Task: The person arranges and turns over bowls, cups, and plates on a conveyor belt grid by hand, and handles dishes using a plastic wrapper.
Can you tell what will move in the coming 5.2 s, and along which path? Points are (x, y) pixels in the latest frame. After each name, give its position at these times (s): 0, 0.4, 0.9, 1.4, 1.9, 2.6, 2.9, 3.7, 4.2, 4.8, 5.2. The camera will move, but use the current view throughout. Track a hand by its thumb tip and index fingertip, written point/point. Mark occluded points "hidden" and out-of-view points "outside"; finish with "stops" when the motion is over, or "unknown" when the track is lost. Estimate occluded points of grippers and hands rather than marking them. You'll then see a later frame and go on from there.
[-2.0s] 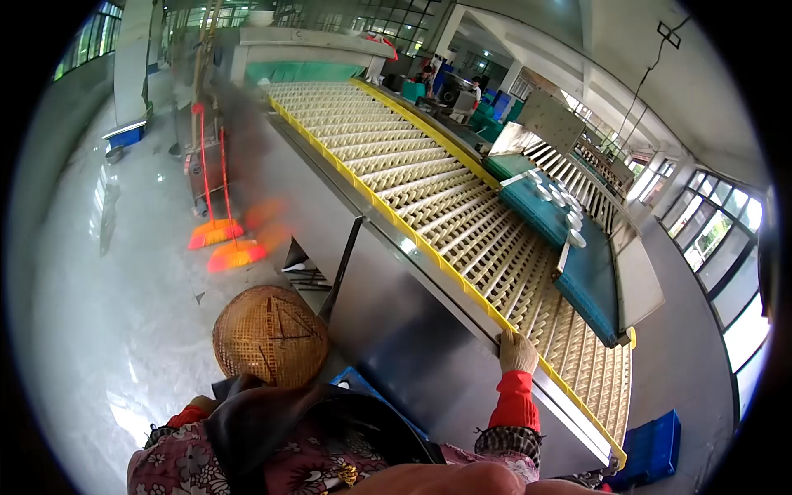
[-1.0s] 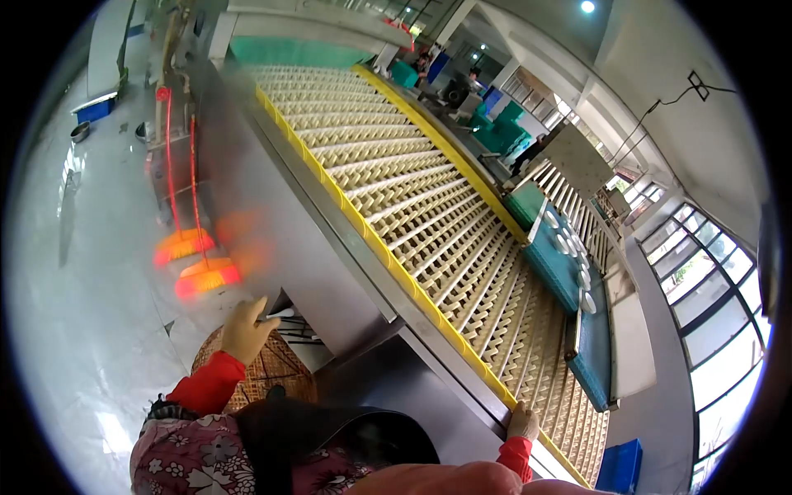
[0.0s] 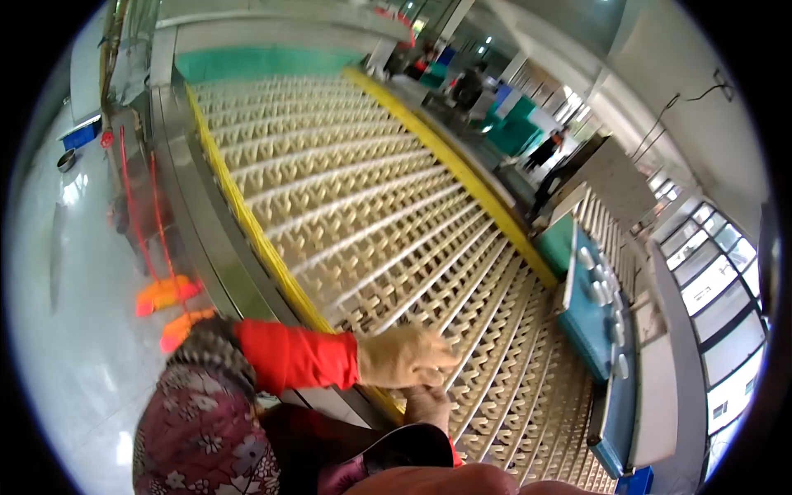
left hand: (439, 378)/(456, 356) (461, 415)/(478, 386) (475, 416)/(512, 402) (475, 369)/(468, 365) (472, 419)/(454, 433) (474, 440)/(466, 432) (481, 431)/(473, 422) (480, 438)/(471, 430) (485, 444)/(480, 438) (494, 451)/(486, 446) (499, 457)/(490, 450)
right hand: (405, 381)/(404, 370) (393, 412)/(400, 384) (395, 414)/(394, 392) (489, 400)/(493, 359) (477, 407)/(511, 361) (528, 422)/(512, 397) (482, 431)/(476, 416) (470, 446)/(471, 429) (485, 445)/(478, 432) (494, 451)/(482, 442) (495, 455)/(488, 443)

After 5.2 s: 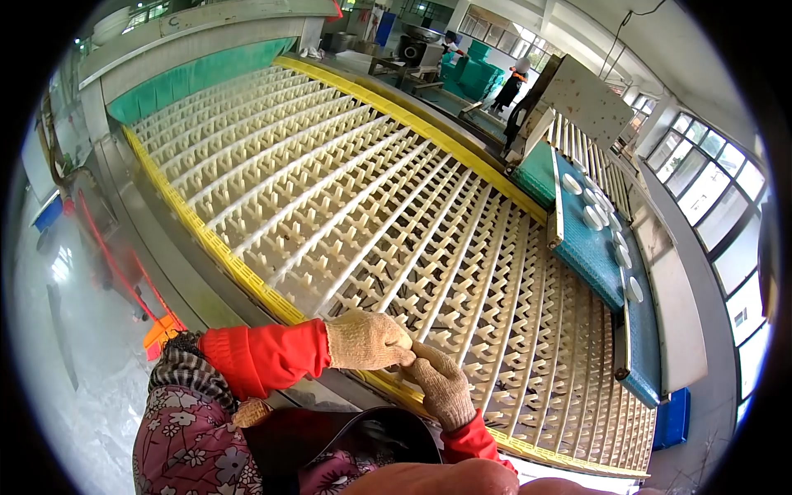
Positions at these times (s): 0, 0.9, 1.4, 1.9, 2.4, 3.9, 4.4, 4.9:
left hand: (410, 361)/(403, 354) (429, 372)/(423, 365) (441, 380)/(433, 371) (456, 384)/(442, 378) (466, 391)/(452, 386) (496, 405)/(479, 403) (501, 410)/(485, 408) (509, 414)/(495, 412)
right hand: (411, 361)/(407, 348) (434, 372)/(424, 358) (445, 379)/(434, 364) (456, 386)/(445, 374) (465, 395)/(456, 378) (498, 400)/(484, 392) (506, 405)/(492, 394) (510, 410)/(497, 398)

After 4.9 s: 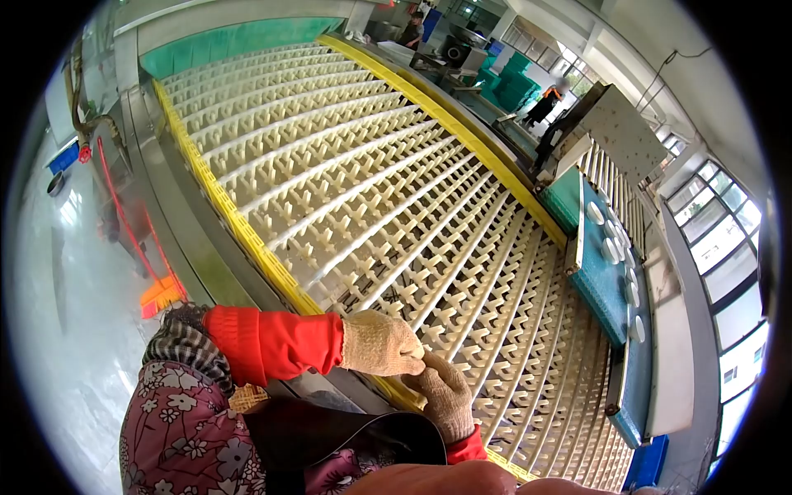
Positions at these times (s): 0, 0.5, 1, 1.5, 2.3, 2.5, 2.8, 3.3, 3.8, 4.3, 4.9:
left hand: (418, 369)/(405, 365) (431, 378)/(418, 373) (438, 387)/(431, 378) (448, 393)/(438, 387) (461, 404)/(456, 396) (466, 409)/(460, 400) (467, 411)/(462, 401) (470, 415)/(465, 405) (479, 419)/(471, 410) (486, 422)/(473, 415) (488, 426)/(481, 417)
right hand: (425, 370)/(416, 354) (434, 379)/(426, 363) (440, 387)/(433, 374) (448, 392)/(441, 375) (461, 402)/(454, 387) (462, 409)/(456, 394) (468, 411)/(461, 397) (476, 412)/(466, 397) (480, 415)/(470, 400) (489, 418)/(477, 404) (490, 423)/(482, 409)

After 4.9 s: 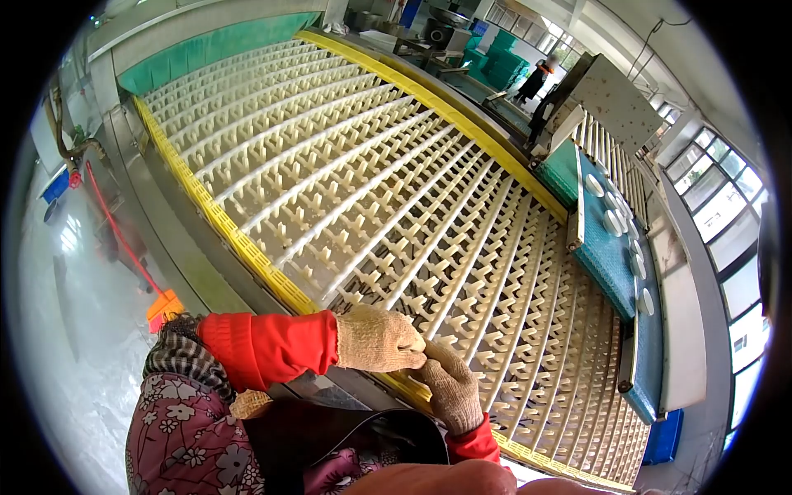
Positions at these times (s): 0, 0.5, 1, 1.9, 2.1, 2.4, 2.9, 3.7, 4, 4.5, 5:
left hand: (417, 363)/(413, 354) (427, 368)/(417, 361) (440, 373)/(422, 367) (455, 386)/(440, 378) (456, 387)/(442, 380) (461, 390)/(446, 383) (467, 393)/(452, 388) (478, 400)/(461, 395) (480, 401)/(465, 397) (484, 404)/(471, 399) (488, 409)/(477, 403)
right hand: (424, 362)/(417, 346) (433, 367)/(425, 349) (441, 372)/(432, 357) (456, 382)/(447, 368) (457, 384)/(448, 369) (462, 386)/(453, 372) (467, 391)/(459, 377) (470, 401)/(466, 392) (476, 402)/(470, 385) (482, 405)/(473, 389) (483, 407)/(479, 399)

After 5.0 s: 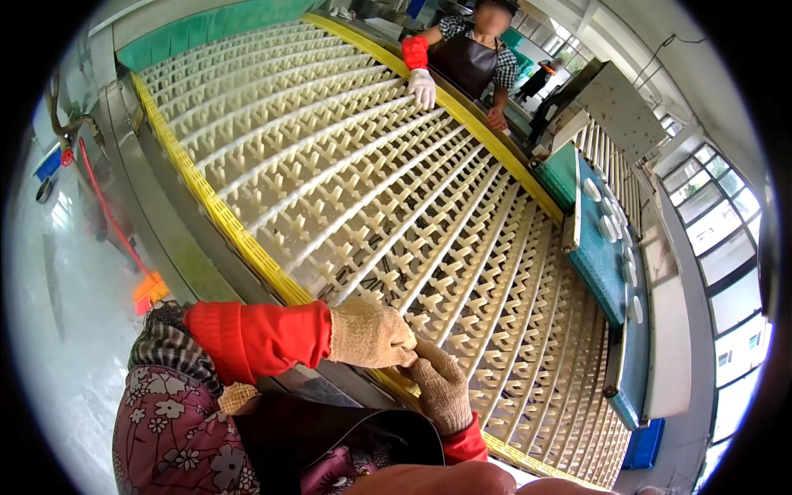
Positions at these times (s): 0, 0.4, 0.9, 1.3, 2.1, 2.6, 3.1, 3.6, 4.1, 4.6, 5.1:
left hand: (411, 360)/(399, 354) (419, 367)/(408, 359) (429, 372)/(412, 367) (433, 376)/(423, 367) (448, 383)/(438, 373) (458, 378)/(449, 373) (454, 346)/(451, 343) (459, 336)/(459, 298) (480, 372)/(483, 325) (482, 373)/(487, 337) (488, 376)/(491, 340)
right hand: (411, 363)/(407, 352) (419, 370)/(417, 347) (427, 375)/(424, 355) (433, 376)/(428, 356) (450, 383)/(443, 362) (457, 389)/(448, 372) (463, 398)/(453, 381) (470, 408)/(460, 389) (490, 400)/(483, 386) (534, 386)/(528, 376) (561, 374)/(571, 366)

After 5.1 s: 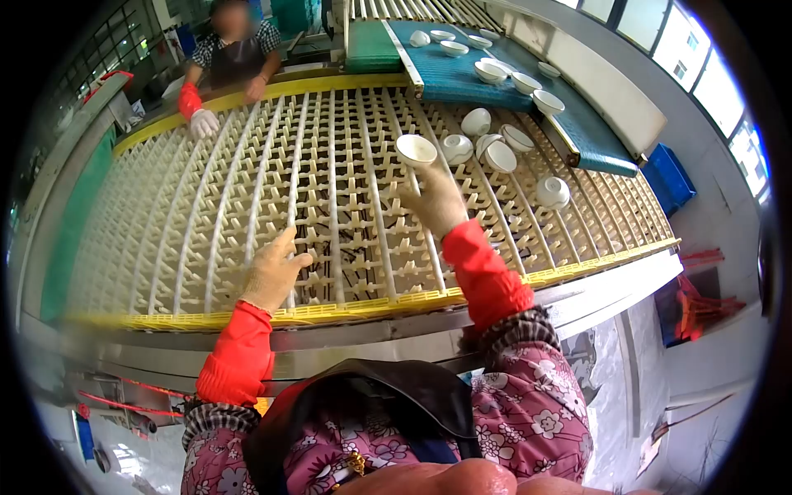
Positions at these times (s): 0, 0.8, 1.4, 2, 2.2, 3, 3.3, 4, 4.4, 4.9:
white ceramic bowl: (500, 156) (491, 158) (285, 187) (256, 216) stops
white ceramic bowl: (416, 151) (416, 151) (416, 151) (402, 150) (388, 161) (297, 206) stops
white bowl with dark wavy line: hidden hidden hidden (462, 172) (462, 172) (453, 171) (365, 190) (346, 207) stops
shallow white dish: hidden hidden (509, 136) (509, 136) (509, 136) (509, 136) (509, 136) (508, 139) (443, 150) (382, 193)
left hand: (309, 259)/(293, 230) (329, 261)/(313, 234) (354, 280)/(341, 259) (356, 272)/(336, 262) (363, 265)/(343, 254) (358, 252)/(336, 234) (351, 244)/(318, 218) (348, 236)/(313, 208) stops
right hand: (402, 189)/(414, 172) (482, 175)/(494, 183) (316, 188)/(317, 184) (391, 167)/(406, 162) (382, 166)/(380, 153) (449, 186)/(445, 179) (424, 150)/(424, 140) (493, 149)/(502, 154) (459, 150)/(453, 139) (512, 131)/(520, 130)

